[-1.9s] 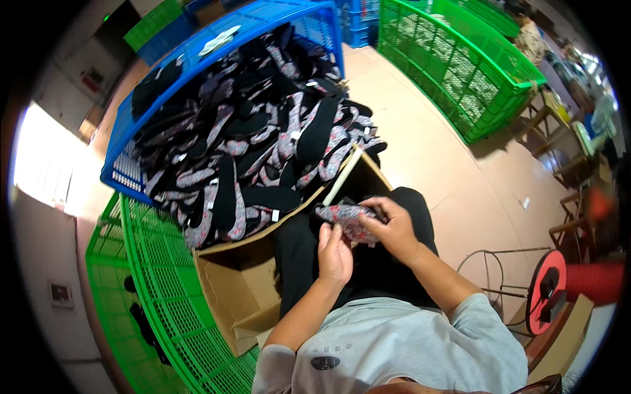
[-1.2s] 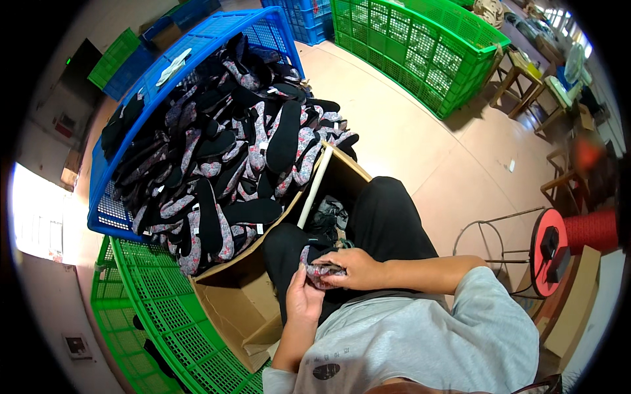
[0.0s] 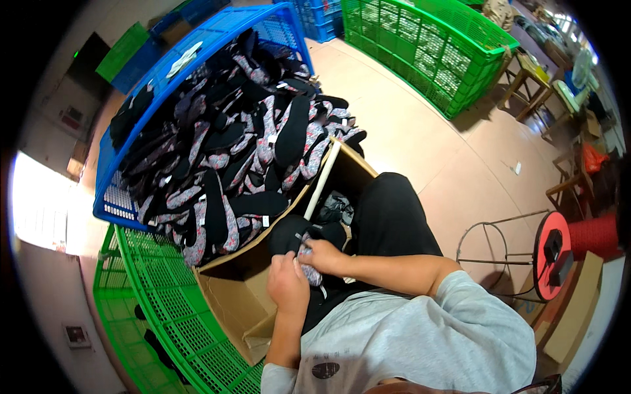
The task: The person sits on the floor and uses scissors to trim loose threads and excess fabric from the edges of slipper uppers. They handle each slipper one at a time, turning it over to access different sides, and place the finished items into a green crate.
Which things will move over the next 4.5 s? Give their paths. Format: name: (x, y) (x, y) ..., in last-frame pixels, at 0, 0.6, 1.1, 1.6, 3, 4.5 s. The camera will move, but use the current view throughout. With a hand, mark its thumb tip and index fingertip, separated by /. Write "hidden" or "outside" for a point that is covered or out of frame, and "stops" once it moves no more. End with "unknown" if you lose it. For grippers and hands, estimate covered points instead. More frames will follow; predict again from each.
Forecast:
black and floral fabric slipper: (311, 266) (308, 253) (305, 254) (302, 253) (301, 270) (302, 271)
small thread-snipping scissors: (305, 241) (313, 226) (311, 227) (307, 232) (321, 240) (305, 254)
left hand: (298, 260)/(292, 255) (312, 268)/(298, 263) (310, 267)/(299, 267) (304, 268)/(297, 270) (298, 277)/(292, 265) (282, 255)/(267, 242)
right hand: (299, 258)/(303, 251) (302, 237)/(302, 241) (300, 241)/(301, 241) (295, 241)/(299, 239) (311, 259)/(316, 250) (305, 269)/(308, 259)

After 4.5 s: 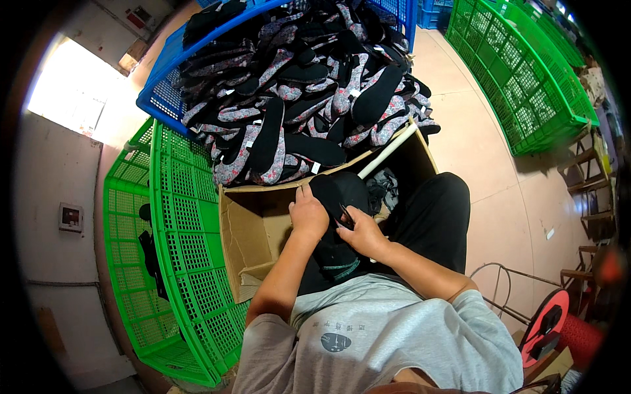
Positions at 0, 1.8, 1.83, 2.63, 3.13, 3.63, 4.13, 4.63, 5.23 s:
black and floral fabric slipper: (333, 231) (340, 229) (340, 230) (333, 229) (332, 228) (333, 228) (315, 207) stops
small thread-snipping scissors: (346, 217) (371, 213) (370, 214) (386, 215) (389, 219) (386, 215) (410, 194) (383, 214) (409, 198)
left hand: (318, 208)/(309, 189) (302, 196)/(308, 181) (302, 196)/(308, 181) (291, 199)/(287, 195) (284, 198)/(289, 196) (288, 199)/(296, 197) (263, 200)/(257, 195) (284, 203)/(262, 195) (287, 203)/(263, 195)
right hand: (340, 231)/(347, 222) (356, 230)/(364, 222) (356, 231)/(363, 223) (373, 216)/(364, 213) (379, 231)/(372, 224) (372, 229)/(371, 226) (395, 193)/(394, 188) (365, 221)/(368, 211) (393, 194)/(391, 198)

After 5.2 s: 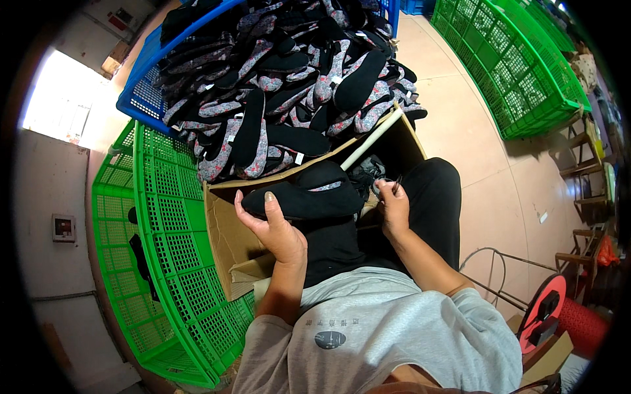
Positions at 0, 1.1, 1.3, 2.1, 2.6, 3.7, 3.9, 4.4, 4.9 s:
black and floral fabric slipper: (302, 202) (333, 200) (340, 207) (359, 228) (366, 230) (168, 192) (103, 241) hidden hidden
small thread-snipping scissors: (396, 185) hidden hidden hidden hidden (370, 195) (374, 195) (377, 191) (372, 193)
left hand: (268, 197)/(243, 191) (273, 198)/(278, 190) (288, 204)/(294, 197) (318, 239)/(342, 238) (347, 257)/(353, 238) (174, 220)/(186, 209) (135, 226)/(144, 211) (250, 181)/(244, 178) (259, 176)/(257, 176)
right hand: (380, 182)/(378, 186) (392, 175)/(378, 179) (392, 176)/(380, 183) (412, 174)/(394, 177) (413, 171)/(395, 177) (376, 188)/(370, 188) (372, 191)/(367, 190) (368, 197)/(363, 194) (364, 199)/(360, 196)

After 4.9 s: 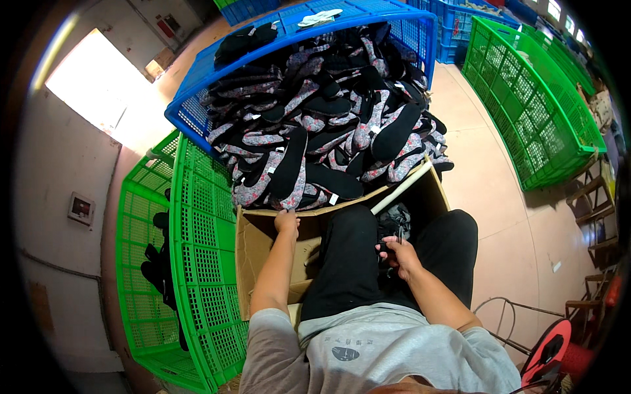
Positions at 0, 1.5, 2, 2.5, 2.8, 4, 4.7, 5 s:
black and floral fabric slipper: (291, 168) (306, 153) (328, 193) (349, 216) (358, 243) (353, 259) (352, 261) (350, 263)
left hand: (295, 209)/(292, 208) (307, 179)/(307, 179) (326, 225)/(334, 221) (378, 260)/(376, 249) (388, 303)/(393, 301) (385, 254)/(389, 247) (384, 235)/(382, 238) (386, 231)/(387, 232)
right hand: (390, 243)/(387, 240) (388, 244)/(385, 240) (388, 240)/(386, 236) (387, 250)/(383, 236) (388, 253)/(390, 239) (387, 265)/(386, 249) (389, 267)/(385, 250) (394, 255)/(393, 248)

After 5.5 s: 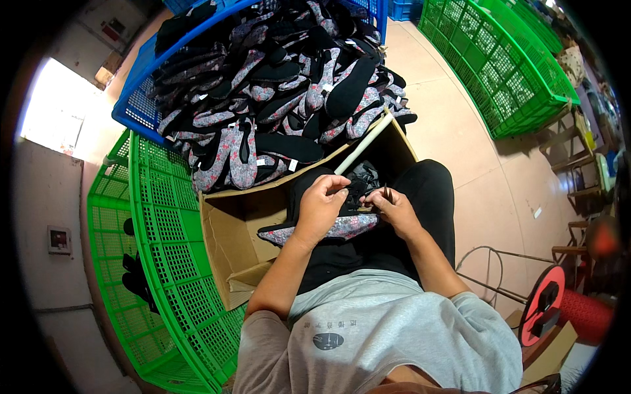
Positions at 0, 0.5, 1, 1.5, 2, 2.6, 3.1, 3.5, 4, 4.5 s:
small thread-snipping scissors: (387, 195) (383, 200) (386, 196) (372, 206) (371, 206) (383, 191) (390, 194) (385, 194) (380, 200) (379, 201)
black and floral fabric slipper: (318, 230) (319, 230) (319, 229) (318, 229) (318, 229) (319, 224) (320, 215) (327, 224) (309, 236) (309, 236)
left hand: (345, 192)/(347, 184) (353, 204)/(356, 200) (357, 209)/(355, 206) (356, 203)/(354, 202) (355, 202)/(353, 201) (344, 190)/(345, 183) (355, 198)/(352, 180) (350, 192)/(343, 194) (330, 195)/(342, 202) (321, 191)/(337, 192)
right hand: (371, 200)/(371, 200) (366, 208)/(369, 206) (371, 199)/(368, 200) (376, 216)/(371, 205) (372, 216)/(367, 205) (377, 199)/(374, 191) (374, 201)/(372, 200) (370, 199)/(372, 204) (367, 202)/(365, 209) (365, 205)/(364, 211)

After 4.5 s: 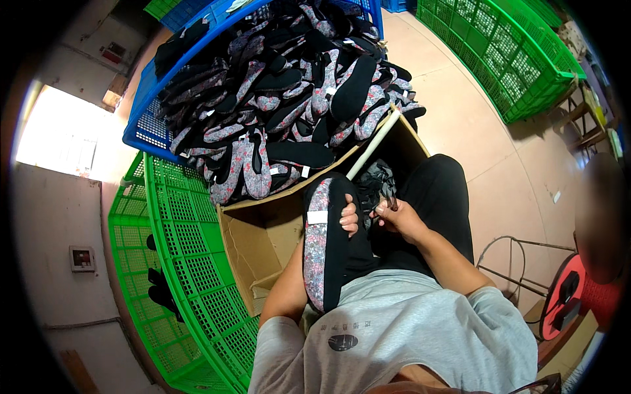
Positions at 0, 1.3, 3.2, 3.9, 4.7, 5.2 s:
small thread-snipping scissors: (391, 201) (393, 196) (406, 195) (416, 191) (383, 221) (382, 207)
black and floral fabric slipper: (324, 241) (327, 220) (338, 262) stops
left hand: (333, 196)/(348, 196) (287, 235)/(278, 224) (366, 224)/(367, 218) (368, 211)/(364, 216) (371, 204)/(364, 209) (371, 205)/(367, 209)
right hand: (378, 206)/(378, 213) (383, 207)/(375, 192) (389, 198)/(390, 199) (409, 191)/(396, 189) (382, 222)/(380, 223) (374, 213)/(376, 219)

